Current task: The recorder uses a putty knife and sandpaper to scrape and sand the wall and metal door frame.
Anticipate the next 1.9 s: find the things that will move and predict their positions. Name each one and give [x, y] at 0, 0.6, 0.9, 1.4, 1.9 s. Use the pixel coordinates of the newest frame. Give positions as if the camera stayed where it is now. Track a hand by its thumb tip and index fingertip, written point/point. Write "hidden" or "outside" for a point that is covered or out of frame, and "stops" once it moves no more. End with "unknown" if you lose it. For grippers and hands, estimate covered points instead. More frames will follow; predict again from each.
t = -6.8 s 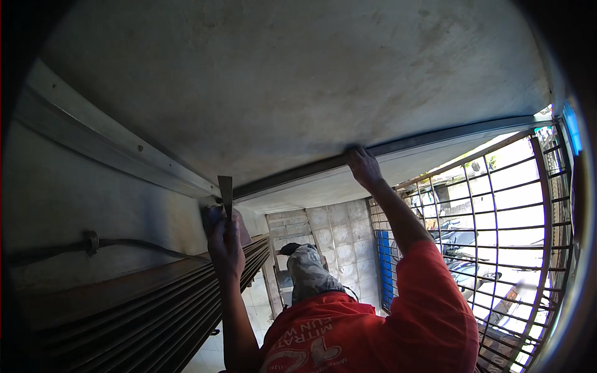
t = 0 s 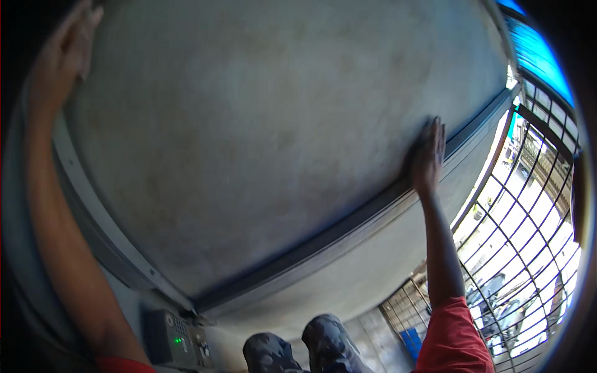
metal putty knife: hidden [307, 74] [338, 112] [350, 145] [322, 195]
brown sandpaper piece: [88, 42] [276, 127] [305, 121] [311, 189] [280, 241]
left hand: [86, 28]/[91, 15] [288, 116]/[272, 92] [306, 169]/[305, 110] [303, 201]/[263, 130] [256, 234]/[271, 219]
right hand: [424, 144]/[438, 120] [298, 139]/[293, 111] [322, 136]/[295, 133] [340, 171]/[323, 162] [295, 239]/[299, 225]

